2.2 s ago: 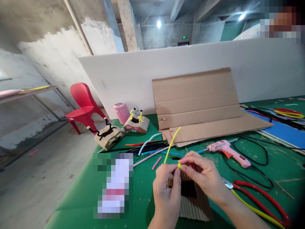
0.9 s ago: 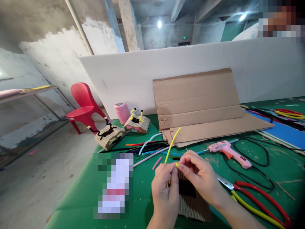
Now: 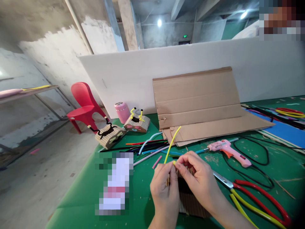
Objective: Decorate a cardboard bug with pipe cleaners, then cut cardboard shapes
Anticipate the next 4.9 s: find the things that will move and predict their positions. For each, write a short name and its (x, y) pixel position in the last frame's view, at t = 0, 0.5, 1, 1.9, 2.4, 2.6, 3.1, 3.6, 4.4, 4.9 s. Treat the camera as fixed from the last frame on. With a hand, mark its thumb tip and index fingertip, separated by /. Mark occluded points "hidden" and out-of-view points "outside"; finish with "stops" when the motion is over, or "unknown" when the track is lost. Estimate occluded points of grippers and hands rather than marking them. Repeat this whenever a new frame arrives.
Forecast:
corrugated cardboard bug with one yellow-tipped antenna: (187, 196) (186, 196) (186, 195) (186, 197) (185, 197) (187, 192) (188, 192) (187, 193) (187, 189) (187, 189)
long pale pink pipe cleaner: (150, 156) (150, 156) (150, 156) (150, 156) (150, 156) (150, 156) (150, 156) (150, 156) (152, 152) (144, 131)
left hand: (174, 169)/(179, 167) (174, 169)/(179, 167) (174, 169)/(179, 168) (174, 169)/(178, 167) (174, 170)/(179, 167) (175, 169)/(179, 165) (178, 168)/(181, 167) (176, 169)/(181, 169) (149, 154)/(152, 157) (145, 132)/(147, 135)
right hand: (178, 163)/(178, 170) (178, 162)/(180, 170) (178, 163)/(179, 170) (178, 164)/(179, 170) (177, 163)/(178, 170) (182, 160)/(179, 165) (182, 166)/(176, 164) (180, 164)/(176, 168) (205, 161)/(200, 155) (205, 161)/(200, 156)

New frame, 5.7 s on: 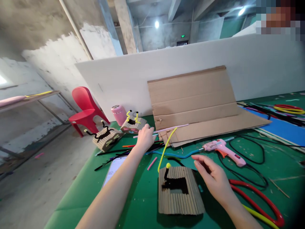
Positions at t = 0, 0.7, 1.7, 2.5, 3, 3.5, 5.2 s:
corrugated cardboard bug with one yellow-tipped antenna: (180, 190) (181, 188) (174, 178) (174, 177) (176, 185) (176, 182) (176, 182)
long pale pink pipe cleaner: (161, 130) (169, 135) stops
short black pipe cleaner: hidden hidden (222, 159) (195, 147) (194, 162) (199, 170) (204, 218)
pink hot glue gun: (223, 149) (223, 149) (223, 149) (223, 149) (223, 149) (223, 149) (228, 145)
left hand: (154, 134)/(154, 131) (181, 221)/(163, 163) (170, 197)/(159, 156) (161, 189)/(153, 165) (155, 178)/(163, 172) (148, 158)/(156, 153) (196, 223)/(201, 225)
right hand: (197, 163)/(193, 159) (202, 163)/(197, 158) (223, 173)/(217, 168) (198, 161)/(193, 159) (201, 178)/(192, 175) (206, 192)/(200, 189) (230, 152)/(229, 150)

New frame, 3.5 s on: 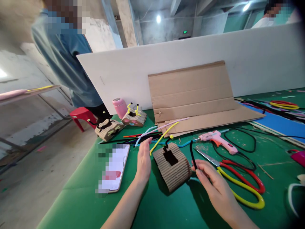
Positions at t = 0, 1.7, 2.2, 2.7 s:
short black pipe cleaner: (193, 155) (194, 189) (152, 146) (149, 139)
pink hot glue gun: (217, 139) (222, 135) (218, 134) (221, 132)
left hand: (147, 143)/(154, 140) (187, 193)/(191, 196) (156, 145)/(154, 146) (154, 139)/(151, 136)
right hand: (198, 172)/(193, 170) (223, 141)/(222, 140) (218, 140)/(218, 139) (220, 139)/(221, 137)

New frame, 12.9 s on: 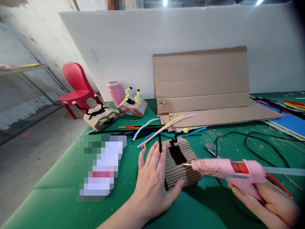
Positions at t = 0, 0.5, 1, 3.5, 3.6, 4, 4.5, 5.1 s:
short black pipe cleaner: (160, 142) (160, 142) (159, 143) (218, 176) (213, 176) (221, 190) (214, 184) (212, 148)
pink hot glue gun: hidden hidden (251, 162) (241, 142) stops

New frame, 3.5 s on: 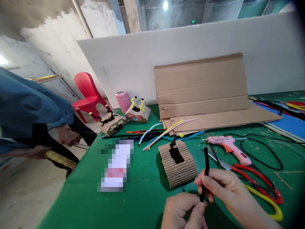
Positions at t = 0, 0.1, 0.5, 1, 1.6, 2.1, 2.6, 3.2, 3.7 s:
short black pipe cleaner: (206, 173) (203, 173) (207, 183) (204, 180) (203, 151) (191, 156) (189, 157) (187, 159) (185, 158)
right hand: (199, 178)/(195, 189) (198, 173)/(195, 184) (208, 165)/(203, 165) (212, 156)/(206, 146) (196, 161)/(190, 160) (186, 162)/(182, 162) (184, 164)/(180, 163) (184, 163)/(181, 164) (182, 164)/(178, 165)

